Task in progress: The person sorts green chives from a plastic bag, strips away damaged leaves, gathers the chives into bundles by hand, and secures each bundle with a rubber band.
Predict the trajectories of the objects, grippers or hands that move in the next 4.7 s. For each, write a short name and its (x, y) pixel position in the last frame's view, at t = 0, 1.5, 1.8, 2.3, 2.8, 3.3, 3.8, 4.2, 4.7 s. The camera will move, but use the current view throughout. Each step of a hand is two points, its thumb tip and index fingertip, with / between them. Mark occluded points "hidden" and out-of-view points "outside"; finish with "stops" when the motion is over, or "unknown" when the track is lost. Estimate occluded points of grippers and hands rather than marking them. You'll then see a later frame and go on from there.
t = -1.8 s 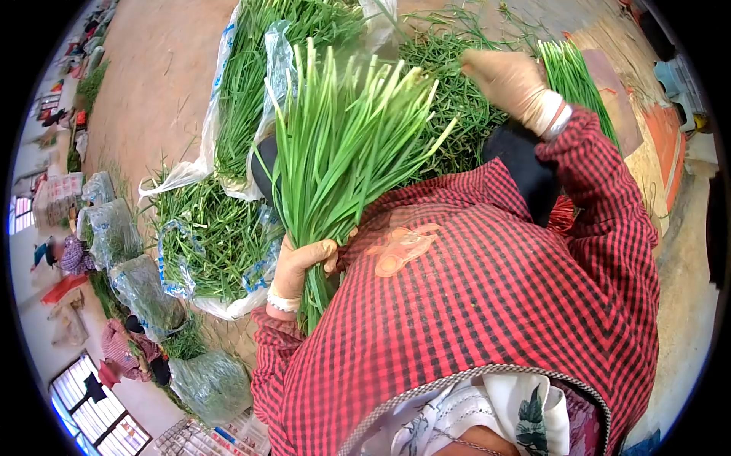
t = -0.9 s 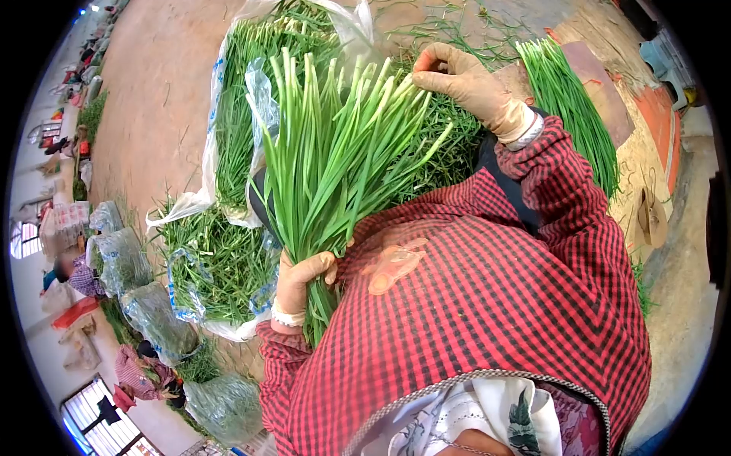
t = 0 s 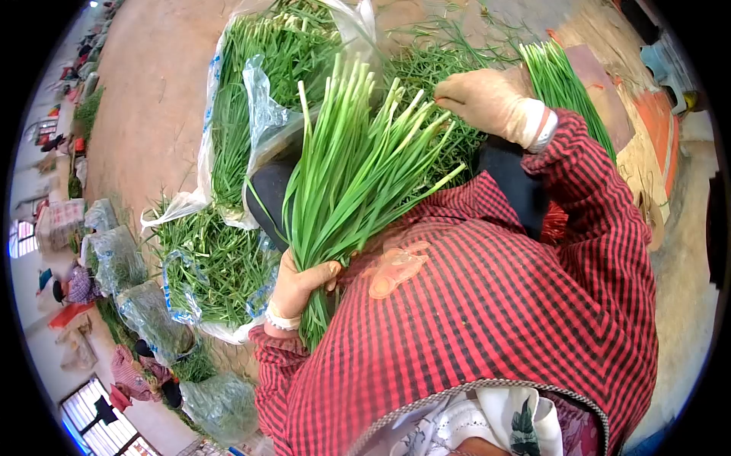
large bunch of green chives: (343, 185) (442, 100) (428, 108) (457, 87) (383, 161) (386, 167) (381, 164) (395, 169) (377, 175)
left hand: (336, 265)/(334, 250) (302, 85)/(305, 67) (275, 85)/(287, 88) (218, 144)/(236, 147) (261, 117)/(312, 71) (283, 115)/(324, 65) (288, 110)/(321, 63) (294, 112)/(328, 67) (284, 120)/(316, 66)
right hand: (444, 106)/(445, 100) (478, 166)/(443, 138) (469, 172)/(434, 143) (483, 149)/(455, 120) (415, 174)/(389, 138) (378, 118)/(379, 117) (354, 91)/(360, 97) (357, 101)/(366, 101) (348, 85)/(345, 79)

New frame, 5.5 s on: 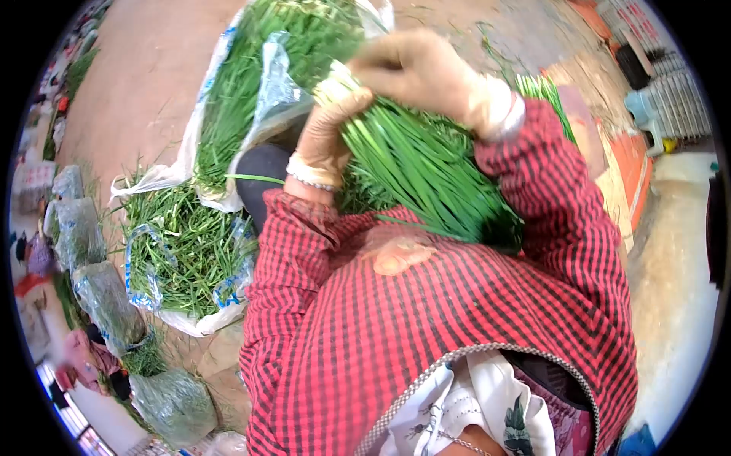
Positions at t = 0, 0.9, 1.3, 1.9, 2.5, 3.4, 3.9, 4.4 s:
large bunch of green chives: (417, 165) (318, 93) (516, 77) (620, 163) (552, 126) (548, 117) hidden hidden
left hand: (364, 94)/(369, 67) (245, 16)/(235, 0) (519, 78)/outside (404, 122)/(404, 119) (543, 130)/(532, 119) (471, 99)/(467, 91) (214, 194)/(206, 200) (226, 187)/(213, 179)
right hand: (364, 77)/(357, 67) (437, 68)/(435, 27) (483, 46)/outside (674, 143)/(661, 129) (545, 105)/(567, 96) (550, 93)/(561, 81) (270, 71)/(251, 48) (230, 166)/(214, 139)

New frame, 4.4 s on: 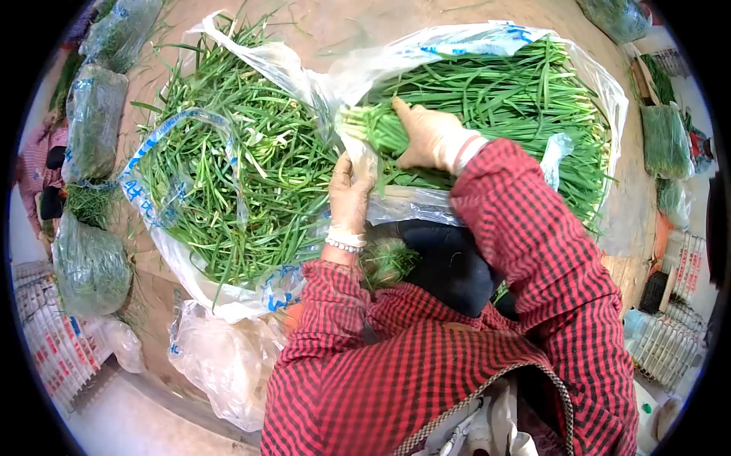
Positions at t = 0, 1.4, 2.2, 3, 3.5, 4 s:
bunch of green chives: (440, 131) (705, 286) (596, 313) (574, 276) (547, 307) (581, 323)
left hand: (372, 174)/(360, 146) (521, 168)/(511, 143) (588, 288)/(586, 296) (566, 274)/(563, 302) (568, 289)/(566, 294) (554, 361)/(548, 350)

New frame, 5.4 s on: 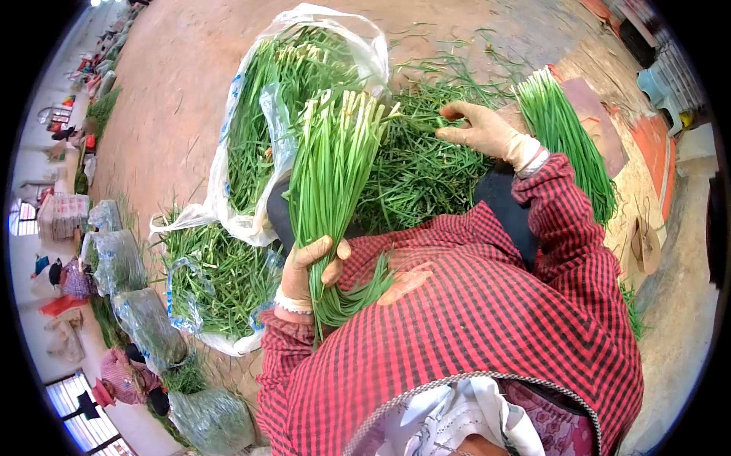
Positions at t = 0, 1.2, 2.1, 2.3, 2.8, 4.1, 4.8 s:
bunch of green chives: (326, 194) (362, 206) (355, 208) (366, 213) (356, 219) (372, 230) (362, 221)
left hand: (323, 231)/(344, 247) (364, 253)/(363, 236) (349, 251)/(341, 218) (347, 252)/(346, 216) (317, 259)/(338, 213) (329, 251)/(352, 227) (312, 250)/(333, 220)
right hand: (442, 127)/(444, 121) (412, 130)/(407, 118) (423, 137)/(417, 98) (405, 158)/(396, 142) (471, 148)/(469, 131) (462, 139)/(466, 130) (438, 178)/(431, 170)

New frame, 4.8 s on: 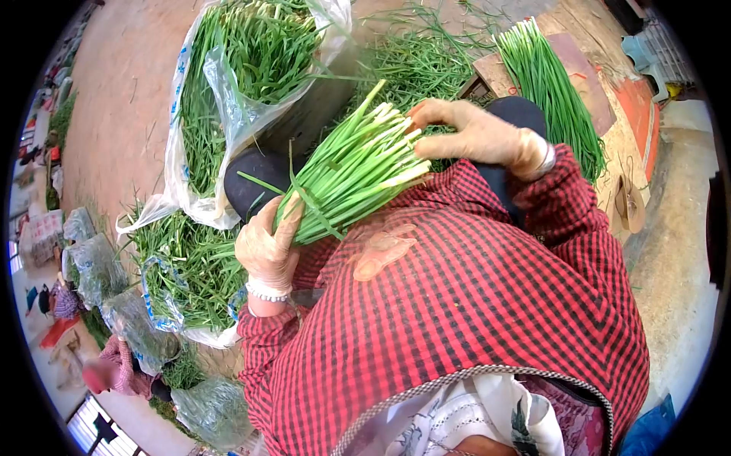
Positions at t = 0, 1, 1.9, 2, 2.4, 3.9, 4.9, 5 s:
bunch of green chives: (331, 192) (336, 169) (348, 167) (351, 166) (360, 174) (332, 168) (343, 172) (338, 168)
left hand: (279, 231)/(298, 196) (314, 196)/(350, 203) (325, 198)/(359, 207) (329, 196)/(360, 207) (342, 208)/(363, 215) (327, 202)/(343, 192) (336, 211)/(348, 200) (330, 209)/(342, 198)
right hand: (418, 137)/(408, 127) (406, 83)/(398, 66) (431, 48)/(435, 38) (411, 73)/(410, 59) (409, 70)/(404, 63) (393, 100)/(401, 79) (453, 67)/(453, 59) (466, 74)/(470, 65)

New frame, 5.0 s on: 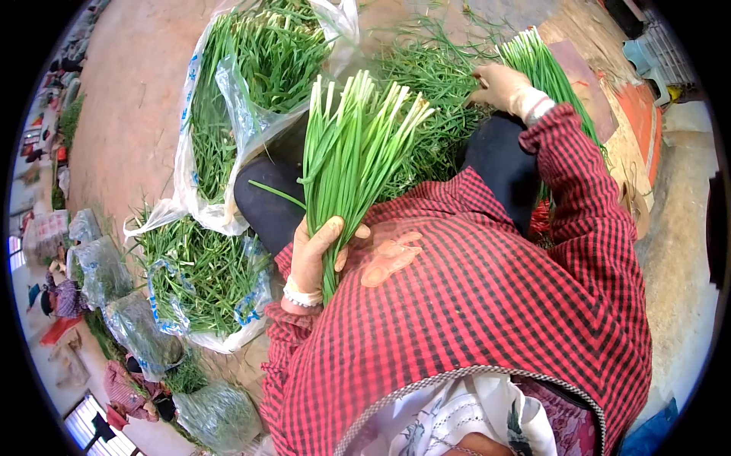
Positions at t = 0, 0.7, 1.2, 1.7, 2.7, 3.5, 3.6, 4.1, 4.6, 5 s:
bunch of green chives: (346, 177) (364, 172) (348, 169) (349, 172) (417, 93) (440, 109) (442, 111) (470, 102) (599, 115) (615, 115)
left hand: (338, 217)/(350, 206) (358, 220)/(358, 203) (338, 214)/(347, 204) (340, 219)/(344, 207) (402, 160)/(386, 96) (422, 46)/(426, 27) (419, 46)/(417, 36) (394, 73)/(376, 36) (390, 132)/(392, 126) (482, 92)/(475, 84)
right hand: (470, 85)/(474, 76) (409, 118)/(397, 106) (440, 106)/(436, 95) (432, 77)/(421, 69) (446, 51)/(393, 56) (408, 106)/(402, 91) (410, 115)/(404, 99) (476, 51)/(453, 36) (652, 71)/(640, 54) (595, 74)/(599, 62)

